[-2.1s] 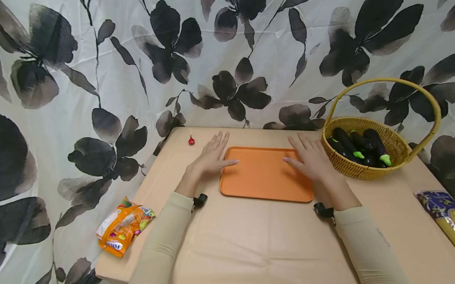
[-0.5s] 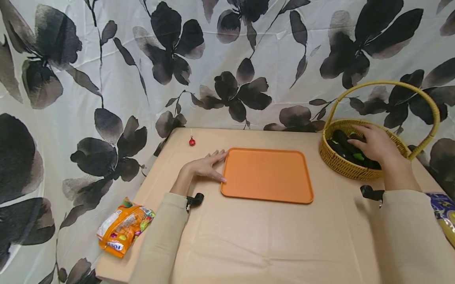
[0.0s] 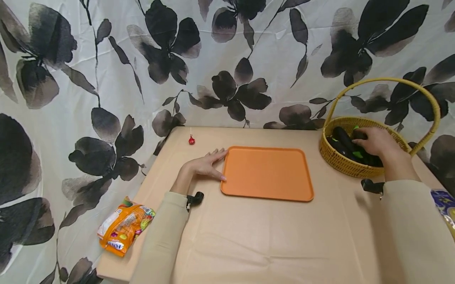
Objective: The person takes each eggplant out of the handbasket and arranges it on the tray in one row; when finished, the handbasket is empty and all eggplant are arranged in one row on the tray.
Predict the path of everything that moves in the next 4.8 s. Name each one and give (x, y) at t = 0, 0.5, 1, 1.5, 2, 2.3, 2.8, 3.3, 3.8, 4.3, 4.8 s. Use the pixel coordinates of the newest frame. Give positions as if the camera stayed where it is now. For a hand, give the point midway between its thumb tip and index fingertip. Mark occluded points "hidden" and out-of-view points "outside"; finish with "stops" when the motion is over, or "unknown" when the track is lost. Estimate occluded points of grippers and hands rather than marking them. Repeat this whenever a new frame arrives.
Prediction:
dark purple eggplant with green stem: (361, 140) (358, 136) (353, 135) (350, 126) (335, 130) (319, 132) (293, 140) (270, 147) (251, 157) (240, 162) (235, 165)
right hand: (356, 135) (355, 136) (349, 137) (345, 121) (331, 125) (314, 128) (289, 134) (266, 145) (245, 157) (233, 161) (230, 162)

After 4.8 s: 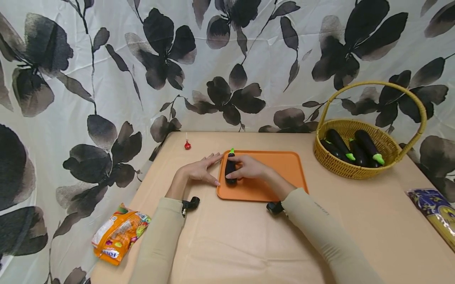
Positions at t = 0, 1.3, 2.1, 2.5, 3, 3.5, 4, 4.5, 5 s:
right hand: (226, 167) (237, 156) (269, 140) (297, 131) (328, 130) (340, 132) (353, 133) (362, 134) (361, 137)

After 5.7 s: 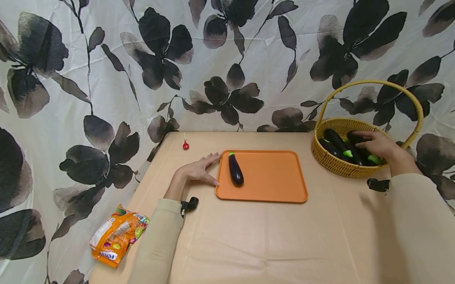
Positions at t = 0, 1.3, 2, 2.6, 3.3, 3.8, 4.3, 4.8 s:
dark purple eggplant with green stem: (361, 147) (337, 132) (308, 133) (271, 153) (256, 164) (249, 171) (244, 172) (240, 172)
right hand: (358, 138) (335, 120) (306, 125) (268, 145) (251, 160) (243, 166) (238, 168) (237, 169)

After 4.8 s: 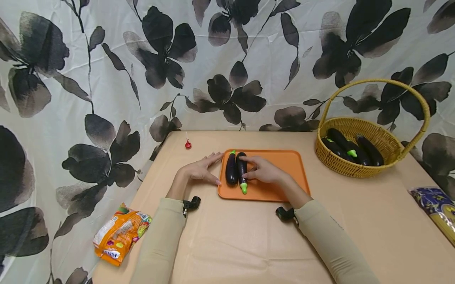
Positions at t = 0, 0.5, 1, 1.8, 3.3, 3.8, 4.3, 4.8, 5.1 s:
right hand: (239, 167) (238, 168) (242, 166) (275, 134) (338, 123) (341, 126) (339, 132) stops

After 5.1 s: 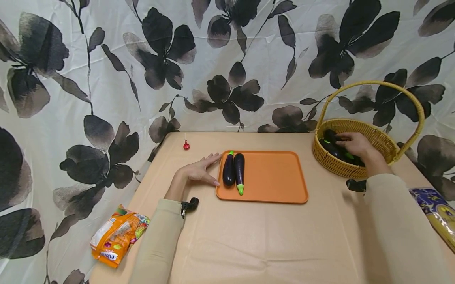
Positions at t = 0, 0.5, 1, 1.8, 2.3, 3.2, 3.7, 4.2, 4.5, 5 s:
dark purple eggplant with green stem: (336, 143) (335, 142) (335, 142) (334, 141) (337, 127) (309, 134) (287, 143) (272, 153) (266, 157) (257, 167)
right hand: (338, 139) (338, 139) (337, 139) (334, 134) (338, 119) (310, 127) (287, 138) (270, 149) (264, 155) (253, 165)

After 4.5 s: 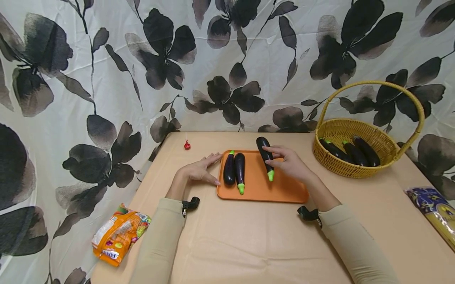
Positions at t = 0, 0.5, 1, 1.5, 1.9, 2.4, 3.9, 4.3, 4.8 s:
dark purple eggplant with green stem: (267, 157) (257, 167) (255, 172) (252, 173) stops
right hand: (264, 154) (253, 165) (250, 170) (248, 171) (248, 171) (248, 171) (285, 136) (303, 130) (313, 130)

